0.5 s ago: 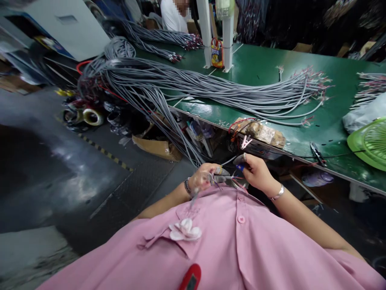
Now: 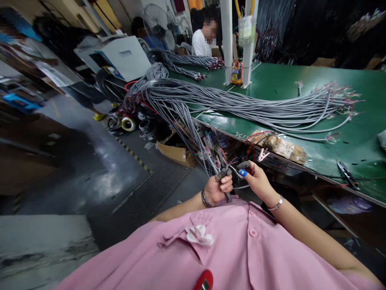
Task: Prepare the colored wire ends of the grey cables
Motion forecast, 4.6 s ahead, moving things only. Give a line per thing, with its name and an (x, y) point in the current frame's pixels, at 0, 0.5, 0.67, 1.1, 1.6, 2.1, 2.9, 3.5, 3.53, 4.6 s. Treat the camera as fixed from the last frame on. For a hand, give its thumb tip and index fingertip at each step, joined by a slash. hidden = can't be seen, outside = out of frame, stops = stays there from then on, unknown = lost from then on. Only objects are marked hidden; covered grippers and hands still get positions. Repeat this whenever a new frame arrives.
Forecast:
left hand: (229, 175)/(228, 177) (228, 176)/(227, 177) (229, 178)/(229, 179) (231, 180)/(232, 185) (233, 179)/(235, 182) (237, 172)/(237, 174) (242, 177)/(240, 180) (239, 175)/(237, 176) (239, 176)/(237, 176) (241, 181)/(238, 181)
right hand: (239, 171)/(239, 169) (242, 174)/(243, 162) (235, 175)/(238, 159) (236, 171)/(240, 174) (244, 174)/(248, 182) (242, 185)/(242, 186) (246, 175)/(244, 175) (249, 182)/(251, 176) (251, 180)/(253, 173) (249, 178)/(252, 171)

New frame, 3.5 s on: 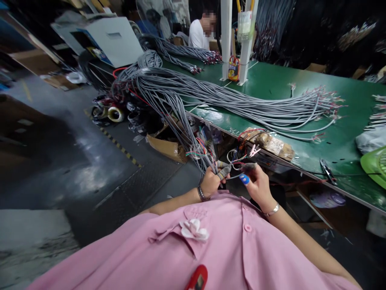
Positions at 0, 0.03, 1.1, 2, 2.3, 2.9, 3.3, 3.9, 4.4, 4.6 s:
bunch of grey cables with colored wire ends: (198, 149) (198, 149) (198, 150) (195, 151) (197, 150) (195, 150) (193, 147) (196, 149) (198, 143) (200, 140)
left hand: (230, 168)/(228, 169) (231, 169)/(229, 170) (233, 174)/(230, 174) (232, 172)/(230, 171) (232, 174)/(230, 172) (227, 167)/(226, 172) (218, 166)/(221, 169) (222, 173)/(223, 178) (232, 173)/(235, 173) (239, 162)/(240, 161)
right hand: (240, 175)/(242, 170) (242, 173)/(244, 166) (240, 171)/(244, 164) (240, 170)/(240, 164) (239, 168)/(239, 161) (239, 180)/(233, 178) (236, 183)/(234, 181) (232, 177)/(227, 169) (259, 159)/(258, 167) (260, 153)/(254, 160)

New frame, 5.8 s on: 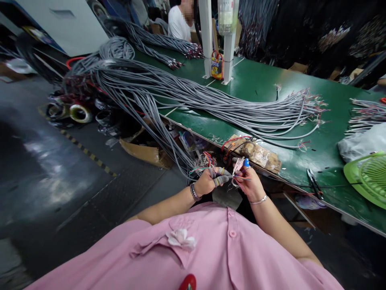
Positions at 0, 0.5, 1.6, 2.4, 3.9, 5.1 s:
bunch of grey cables with colored wire ends: (182, 158) (182, 159) (177, 158) (182, 156) (170, 181) (173, 173)
left hand: (230, 180)/(231, 178) (228, 186)/(230, 184) (226, 176)/(229, 173) (231, 175)/(231, 174) (217, 215)/(216, 213) (216, 201)/(218, 206)
right hand: (244, 160)/(238, 166) (248, 160)/(240, 165) (242, 164)/(240, 171) (243, 161)/(239, 167) (223, 215)/(224, 209) (221, 200)/(221, 200)

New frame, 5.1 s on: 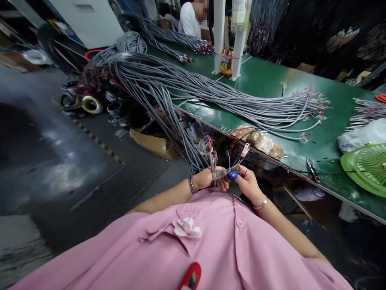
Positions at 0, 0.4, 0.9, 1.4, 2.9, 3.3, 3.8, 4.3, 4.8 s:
bunch of grey cables with colored wire ends: (191, 150) (190, 146) (190, 145) (189, 142) (188, 146) (180, 143) (187, 150) (190, 153) (192, 151)
left hand: (227, 174)/(227, 181) (229, 180)/(231, 182) (230, 171)/(230, 169) (233, 162)/(232, 161) (224, 179)/(223, 175) (210, 158)/(216, 163) (221, 173)/(225, 177) (227, 191)/(228, 190) (231, 180)/(231, 178)
right hand: (231, 174)/(230, 175) (242, 169)/(243, 174) (250, 157)/(245, 163) (250, 147)/(245, 156) (254, 154)/(245, 158) (244, 162)/(239, 166) (230, 169)/(229, 171) (230, 174)/(234, 180) (240, 174)/(236, 169)

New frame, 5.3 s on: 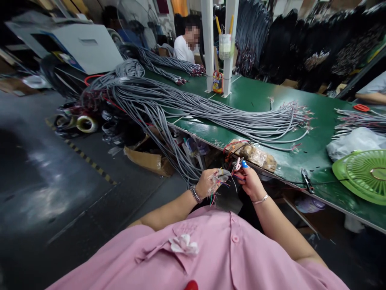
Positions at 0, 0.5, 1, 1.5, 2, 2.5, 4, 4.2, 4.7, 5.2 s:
bunch of grey cables with colored wire ends: (185, 164) (185, 162) (185, 163) (182, 167) (177, 177) (180, 176) (174, 166) (175, 172) (178, 175) (176, 170)
left hand: (228, 178)/(229, 175) (229, 177)/(231, 174) (226, 181)/(226, 180) (216, 186)/(220, 189) (224, 210)/(226, 201) (220, 202)/(221, 198) (209, 186)/(208, 187) (214, 191)/(211, 190) (215, 194)/(214, 191) (208, 187)/(208, 190)
right hand: (243, 162)/(238, 169) (242, 158)/(236, 163) (248, 163)/(239, 169) (245, 179)/(239, 182) unknown

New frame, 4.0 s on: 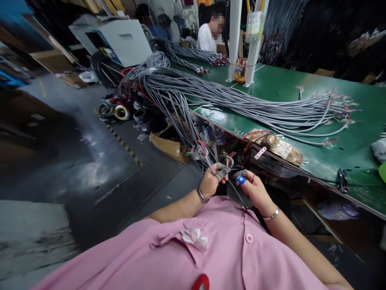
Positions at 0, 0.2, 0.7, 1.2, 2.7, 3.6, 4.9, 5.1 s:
bunch of grey cables with colored wire ends: (197, 147) (197, 152) (200, 155) (198, 151) (206, 141) (204, 139) (206, 140) (207, 140)
left hand: (228, 171)/(227, 172) (233, 176)/(230, 175) (234, 179)/(233, 176) (228, 171)/(227, 175) (244, 178)/(241, 180) (250, 154)/(247, 156) (255, 165)/(251, 169) (253, 168)/(249, 171)
right hand: (239, 178)/(238, 180) (236, 185)/(236, 185) (239, 180)/(236, 173) (235, 190)/(227, 188) (265, 165)/(262, 164) (265, 145)/(263, 156) (268, 145)/(263, 156) (270, 147)/(263, 156)

